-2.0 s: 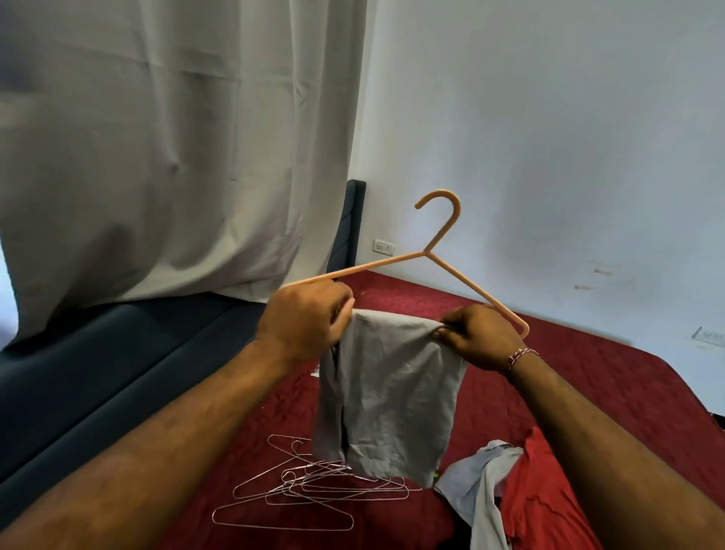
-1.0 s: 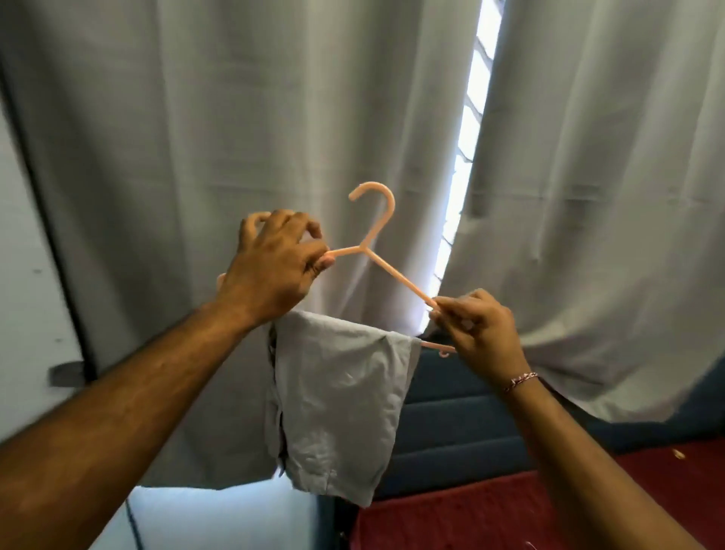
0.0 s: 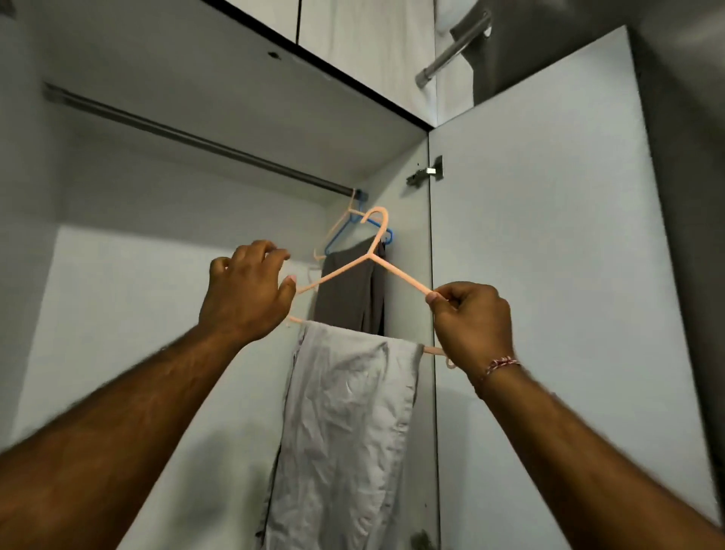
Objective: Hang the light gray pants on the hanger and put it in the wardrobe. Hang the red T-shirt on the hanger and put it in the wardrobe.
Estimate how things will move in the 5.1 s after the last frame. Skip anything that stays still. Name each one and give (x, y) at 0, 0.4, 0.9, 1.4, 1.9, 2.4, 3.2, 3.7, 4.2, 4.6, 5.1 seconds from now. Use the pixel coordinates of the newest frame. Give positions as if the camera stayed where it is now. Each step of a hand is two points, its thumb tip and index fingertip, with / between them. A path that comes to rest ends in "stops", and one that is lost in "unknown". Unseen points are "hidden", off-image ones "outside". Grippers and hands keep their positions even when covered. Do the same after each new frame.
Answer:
light gray pants: (342, 437) (322, 340) (318, 312) (315, 314) (313, 308) hidden hidden hidden hidden hidden hidden
peach plastic hanger: (369, 263) (342, 225) (328, 220) (315, 229) (318, 243) hidden hidden hidden hidden hidden hidden
left hand: (290, 279)/(284, 259) (310, 269)/(311, 245) (311, 266)/(311, 247) (314, 273)/(314, 256) (366, 301)/(358, 268) outside/(676, 535) unknown
right hand: (435, 295)/(431, 303) (374, 234)/(377, 236) (355, 218)/(360, 218) (351, 220)/(357, 221) (377, 274)/(385, 245) outside unknown

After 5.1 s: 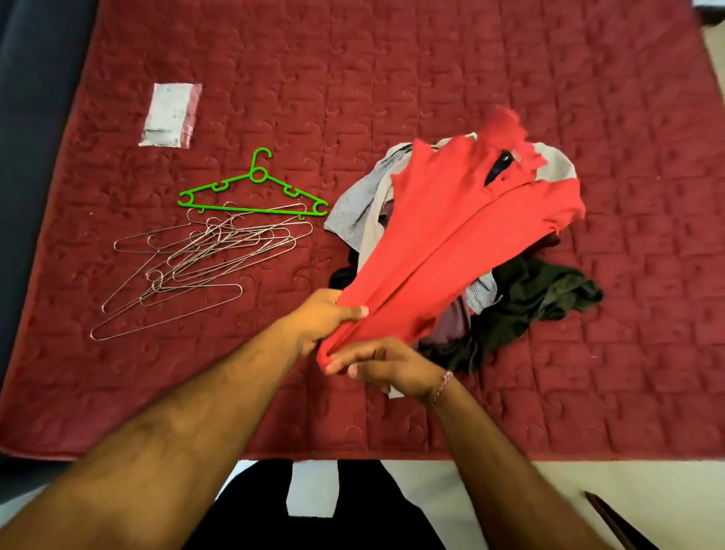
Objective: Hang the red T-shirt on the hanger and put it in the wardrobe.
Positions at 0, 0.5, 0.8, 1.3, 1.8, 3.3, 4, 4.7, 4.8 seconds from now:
red polo T-shirt: (453, 232) (367, 285) (304, 326) (305, 335) (289, 341) (244, 358) (242, 348) (226, 343) (225, 344)
green plastic hanger: (256, 187) (256, 187) (256, 187) (256, 187) (256, 187) (256, 187) (255, 188) (252, 191) (227, 196)
left hand: (366, 313)/(368, 315) (215, 386)/(208, 391) (224, 346)/(207, 350) (277, 325)/(278, 310) (280, 295)/(281, 269) (204, 328)/(183, 294) (201, 262)/(191, 256) (160, 267)/(172, 255) (157, 259)/(173, 254)
right hand: (351, 371)/(336, 372) (411, 330)/(420, 326) (381, 313)/(391, 298) (344, 276)/(347, 278) (311, 313)/(310, 315) (283, 312)/(264, 303) (288, 213)/(288, 209) (272, 209)/(270, 205) (246, 220)/(238, 211)

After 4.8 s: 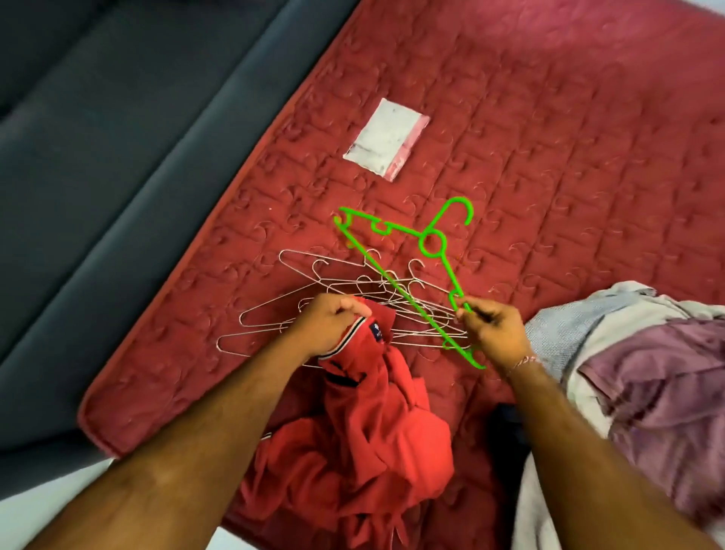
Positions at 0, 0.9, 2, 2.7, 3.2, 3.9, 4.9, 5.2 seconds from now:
red polo T-shirt: (362, 442) outside hidden hidden hidden hidden outside hidden
green plastic hanger: (421, 259) outside hidden hidden hidden hidden hidden hidden
left hand: (346, 319)/(363, 320) outside/(696, 382) unknown

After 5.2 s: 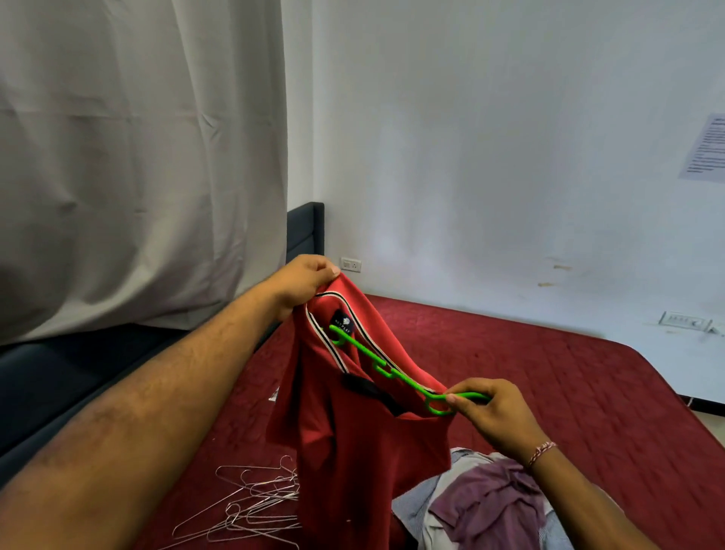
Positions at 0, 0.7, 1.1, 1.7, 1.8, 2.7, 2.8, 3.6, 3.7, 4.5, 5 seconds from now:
red polo T-shirt: (357, 437) (379, 454) (384, 458) (391, 482) (392, 485) (235, 455) (209, 458) (189, 441) (195, 441) (245, 459) (274, 461)
green plastic hanger: (408, 383) (405, 381) (409, 377) (414, 371) (412, 372) (267, 348) (251, 349) (243, 351) (247, 353) (298, 353) (316, 349)
left hand: (337, 270)/(338, 284) (357, 289)/(349, 293) (428, 293)/(423, 295) (374, 343)/(387, 318) (365, 389)/(390, 344) (224, 362)/(232, 361) (201, 373)/(224, 376) (225, 352)/(224, 375) (228, 354)/(228, 375) (280, 383)/(277, 370) (301, 375)/(308, 348)
right hand: (447, 401)/(445, 401) (415, 370)/(424, 364) (376, 366)/(386, 358) (401, 347)/(421, 345) (398, 349)/(417, 347) (327, 381)/(330, 381) (297, 379)/(297, 378) (247, 382)/(246, 380) (249, 382)/(249, 380) (295, 378)/(297, 371) (314, 371)/(317, 367)

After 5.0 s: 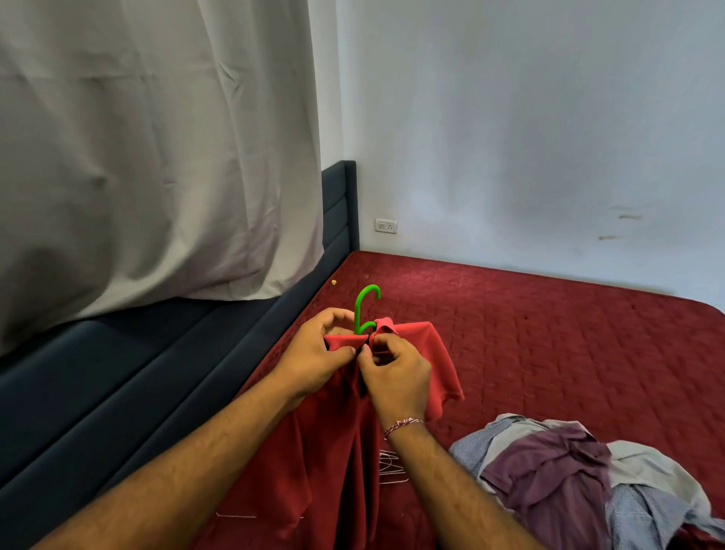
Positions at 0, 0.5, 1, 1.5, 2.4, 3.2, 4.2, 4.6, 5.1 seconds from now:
red polo T-shirt: (328, 442) (333, 457) (345, 457) (349, 467) (343, 476) (399, 463) (179, 522) hidden hidden
green plastic hanger: (365, 323) (392, 338) (389, 329) (362, 330) (357, 338) (391, 315) (205, 323) hidden hidden
left hand: (350, 352)/(356, 323) (375, 363)/(390, 338) (390, 359)/(378, 362) (371, 360)/(376, 368) (371, 359)/(368, 370) (394, 326)/(415, 330) (126, 365)/(137, 344) unknown
right hand: (364, 348)/(367, 343) (388, 366)/(395, 364) (398, 357)/(399, 353) (384, 365)/(374, 353) (376, 364)/(381, 374) (395, 379)/(404, 343) (284, 343)/(253, 340) outside unknown

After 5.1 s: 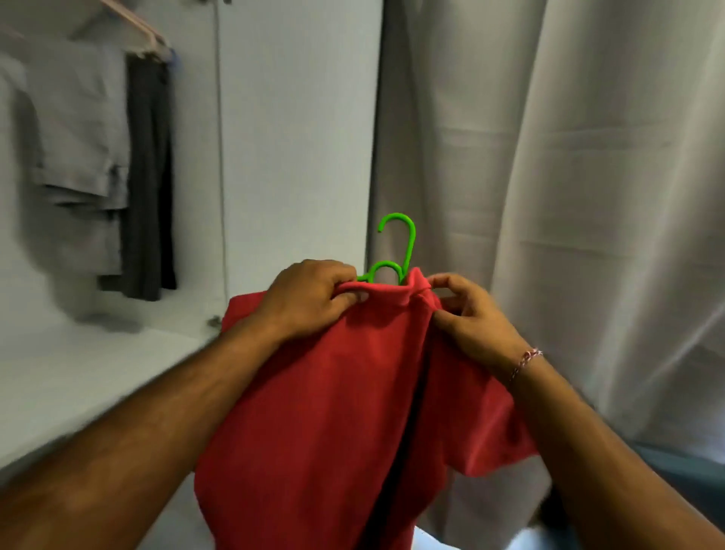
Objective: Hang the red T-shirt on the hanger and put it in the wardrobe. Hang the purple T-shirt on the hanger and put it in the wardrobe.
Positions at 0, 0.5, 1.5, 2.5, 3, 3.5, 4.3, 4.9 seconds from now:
red polo T-shirt: (346, 420) (226, 363) (140, 191) (56, 107) (67, 129) (68, 169) hidden hidden
green plastic hanger: (387, 269) (232, 235) (113, 31) outside outside hidden hidden hidden
left hand: (369, 294)/(349, 295) (225, 262)/(213, 262) (36, 39)/(12, 34) (4, 27)/outside (72, 85)/(66, 62) (195, 279)/(196, 237) outside unknown
right hand: (428, 317)/(423, 295) (232, 222)/(245, 234) (200, 102)/(197, 102) outside (104, 60)/(102, 29) (231, 271)/(238, 242) outside unknown

